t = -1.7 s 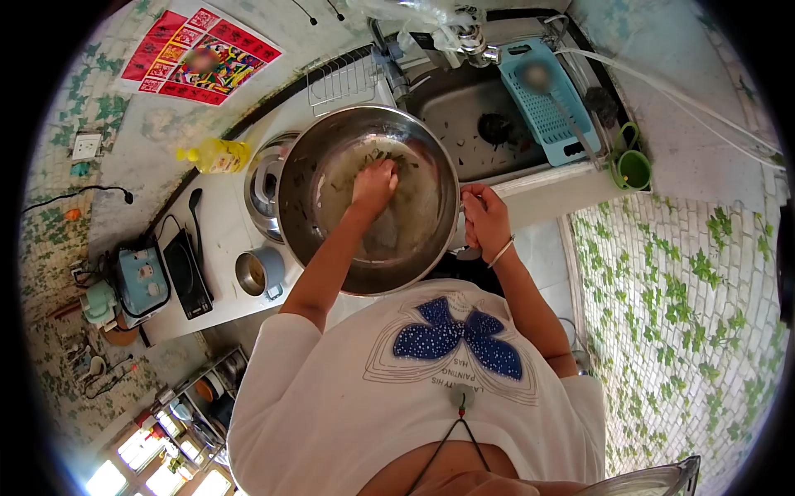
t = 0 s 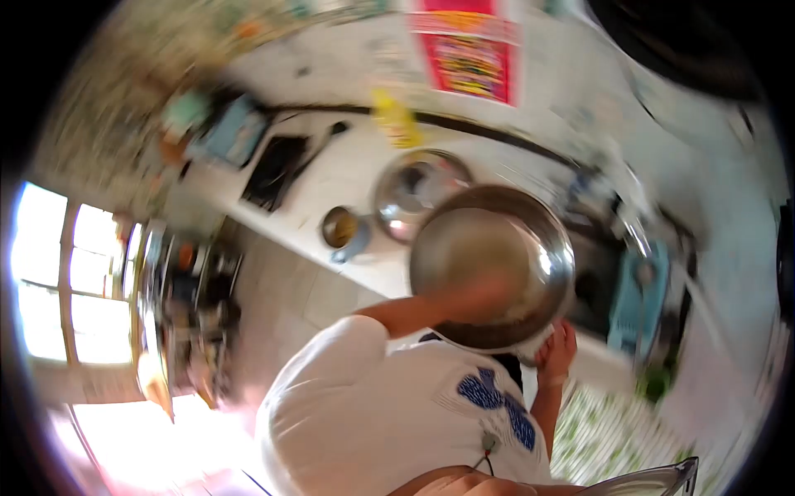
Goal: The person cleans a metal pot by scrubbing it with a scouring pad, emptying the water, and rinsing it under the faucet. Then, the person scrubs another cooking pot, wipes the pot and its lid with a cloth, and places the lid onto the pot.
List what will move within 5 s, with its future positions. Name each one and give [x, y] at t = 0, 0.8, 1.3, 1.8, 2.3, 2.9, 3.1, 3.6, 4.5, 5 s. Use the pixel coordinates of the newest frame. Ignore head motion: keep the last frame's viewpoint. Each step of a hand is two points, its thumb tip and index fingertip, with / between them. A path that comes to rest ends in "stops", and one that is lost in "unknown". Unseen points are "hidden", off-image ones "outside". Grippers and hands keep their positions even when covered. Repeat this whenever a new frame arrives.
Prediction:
grey scouring cloth: hidden hidden [479, 294] [508, 268] [518, 284] [524, 284] [515, 297] [503, 260] [540, 279] [550, 256]
left hand: [507, 291]/[511, 285] [516, 310]/[521, 288] [478, 305]/[473, 291] [499, 299]/[502, 275] [511, 315]/[508, 300] [515, 310]/[513, 302] [508, 323]/[511, 304] [497, 263]/[494, 256] [561, 290]/[560, 267] [572, 266]/[558, 237]

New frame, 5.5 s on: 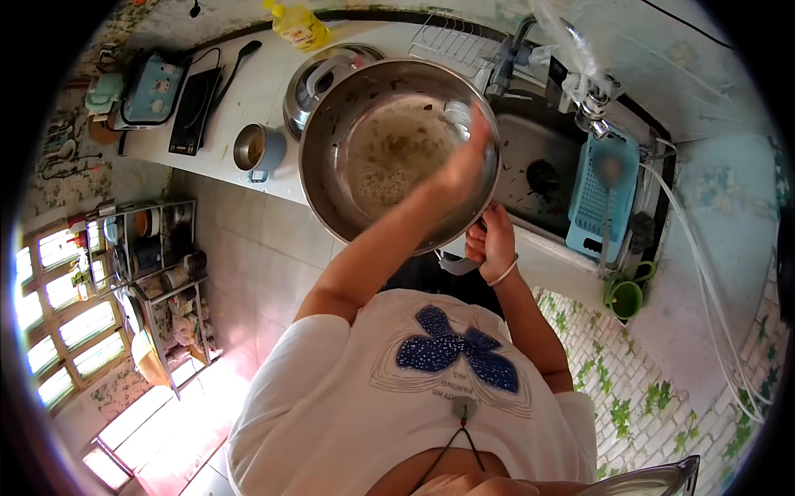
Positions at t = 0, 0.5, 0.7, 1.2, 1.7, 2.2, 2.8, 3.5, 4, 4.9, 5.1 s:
grey scouring cloth: [461, 118] [343, 110] [409, 87] [357, 110] [412, 221] [406, 213] [436, 197] [428, 174] [423, 157] [477, 151] [429, 84]
left hand: [475, 116]/[492, 122] [331, 140]/[339, 117] [386, 115]/[406, 96] [338, 138]/[344, 123] [414, 207]/[425, 188] [393, 180]/[414, 154] [428, 175]/[428, 156] [420, 234]/[431, 214] [418, 194]/[433, 167] [479, 174]/[481, 133] [457, 99]/[434, 78]
right hand: [484, 203]/[478, 207] [486, 203]/[480, 208] [486, 200]/[480, 206] [486, 201]/[481, 206] [487, 205]/[479, 206] [495, 219]/[493, 221] [494, 220]/[481, 234] [496, 219]/[488, 235] [495, 223]/[488, 231] [497, 224]/[492, 228] [497, 218]/[494, 224]

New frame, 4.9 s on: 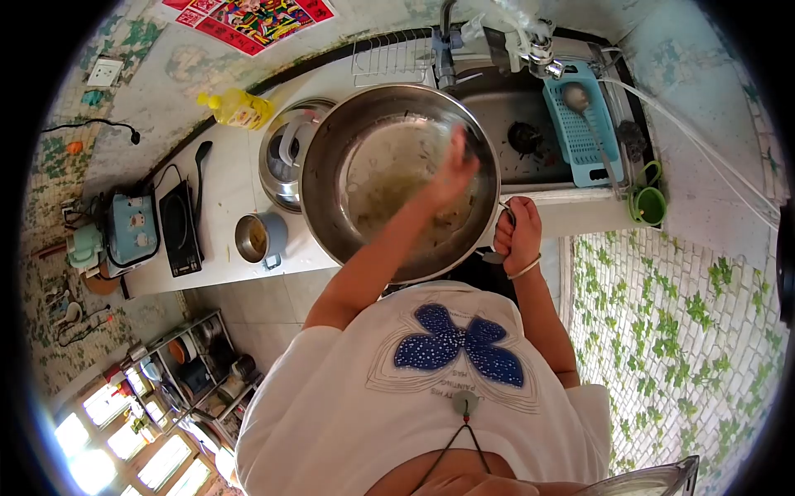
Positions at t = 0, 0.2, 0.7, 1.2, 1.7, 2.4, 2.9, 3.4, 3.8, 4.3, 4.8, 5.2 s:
large steel pot with two handles: [400, 184] [397, 180] [393, 170] [393, 172] [391, 170] [393, 170] [393, 170] [392, 176] [392, 176] [395, 171] [394, 169] hidden
grey scouring cloth: [462, 144] [389, 105] [357, 121] [347, 109] [337, 96] [397, 153] [403, 86] [376, 266] [417, 241] [394, 171] [431, 200] [433, 192]
left hand: [474, 163]/[457, 126] [421, 106]/[389, 98] [334, 147]/[340, 125] [375, 258]/[376, 254] [318, 126]/[322, 92] [390, 149]/[385, 135] [414, 82]/[401, 80] [365, 280]/[374, 264] [409, 267]/[414, 249] [413, 198]/[410, 173] [415, 194]/[419, 166] [415, 176]/[419, 155]
right hand: [515, 199]/[513, 204] [513, 193]/[513, 199] [510, 175]/[507, 183] [509, 176]/[508, 183] [509, 176]/[508, 182] [509, 174]/[508, 181] [509, 174]/[506, 179] [511, 182]/[505, 188] [510, 184]/[506, 190] [512, 175]/[506, 183] [511, 172]/[506, 179] unknown

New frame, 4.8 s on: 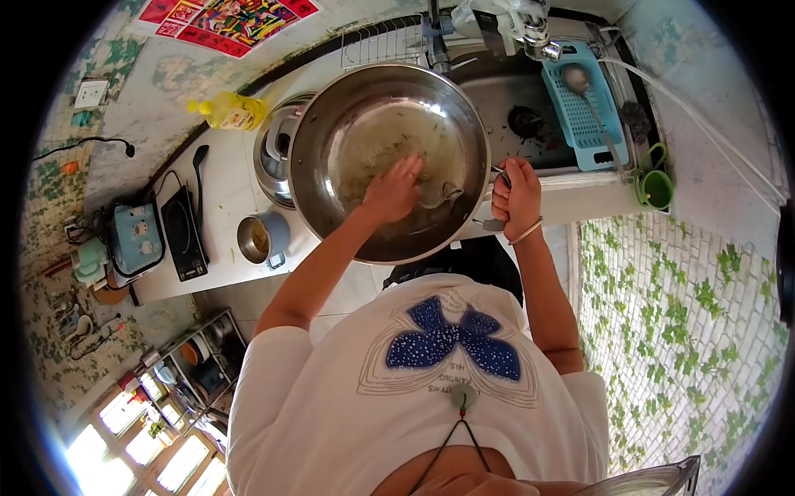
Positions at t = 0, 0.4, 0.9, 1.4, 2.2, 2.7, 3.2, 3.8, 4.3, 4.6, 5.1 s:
large steel pot with two handles: [389, 164] hidden hidden hidden [390, 163] [388, 164] [391, 174] [395, 188] [389, 194] [383, 191] [379, 190]
grey scouring cloth: [431, 191] [432, 184] [432, 183] [414, 146] [422, 153] [445, 200] [420, 106] [405, 210] [420, 206] [416, 170] hidden
left hand: [414, 186]/[416, 157] [413, 168]/[415, 146] [415, 181]/[420, 154] [423, 178]/[421, 153] [423, 169]/[420, 149] [432, 202]/[432, 195] [449, 113]/[441, 101] [424, 236]/[424, 234] [415, 198]/[419, 182] [441, 201]/[445, 178] [437, 194]/[441, 169]

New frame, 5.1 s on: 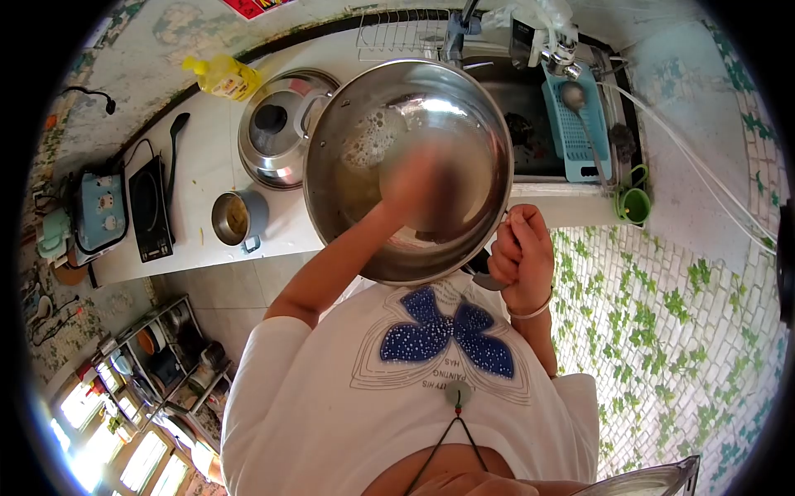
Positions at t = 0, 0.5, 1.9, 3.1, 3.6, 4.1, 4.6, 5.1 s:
grey scouring cloth: hidden hidden [421, 170] [420, 182] [419, 181] [381, 183] [362, 165] [394, 213]
steel wool scrubber ball: [621, 138] [621, 138] [621, 138] [621, 138] [621, 138] [621, 138] [621, 138] [565, 134]
left hand: [443, 187]/[449, 163] [440, 181]/[455, 154] [443, 149]/[434, 147] [442, 152]/[430, 142] [418, 164]/[418, 155] [388, 187]/[392, 183] [392, 193]/[392, 187] [496, 156]/[483, 116]

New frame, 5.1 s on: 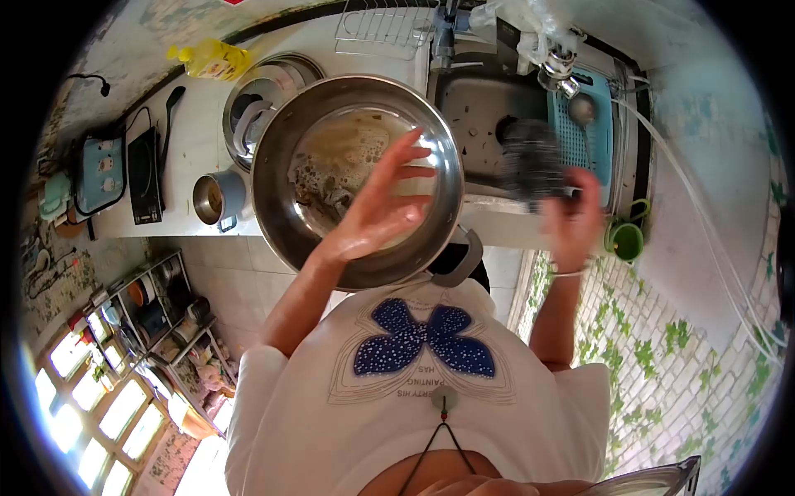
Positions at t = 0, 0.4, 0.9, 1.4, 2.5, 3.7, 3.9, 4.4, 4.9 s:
steel wool scrubber ball: [537, 165] [323, 155] [342, 160] [374, 157] [377, 145] [383, 147] [403, 162] [374, 137] [388, 166]
left hand: [421, 196]/[418, 144] [327, 163]/[304, 129] [341, 178]/[338, 146] [378, 168]/[380, 153] [387, 151]/[383, 139] [396, 155]/[389, 144] [402, 161]/[395, 148] [392, 150]/[381, 136] [394, 157]/[388, 145]
right hand: [548, 195]/[568, 173] [474, 233]/[473, 232] [479, 239]/[457, 262] [449, 238]/[432, 267] [449, 244]/[438, 272] [443, 256]/[434, 283] [438, 256]/[429, 283] unknown

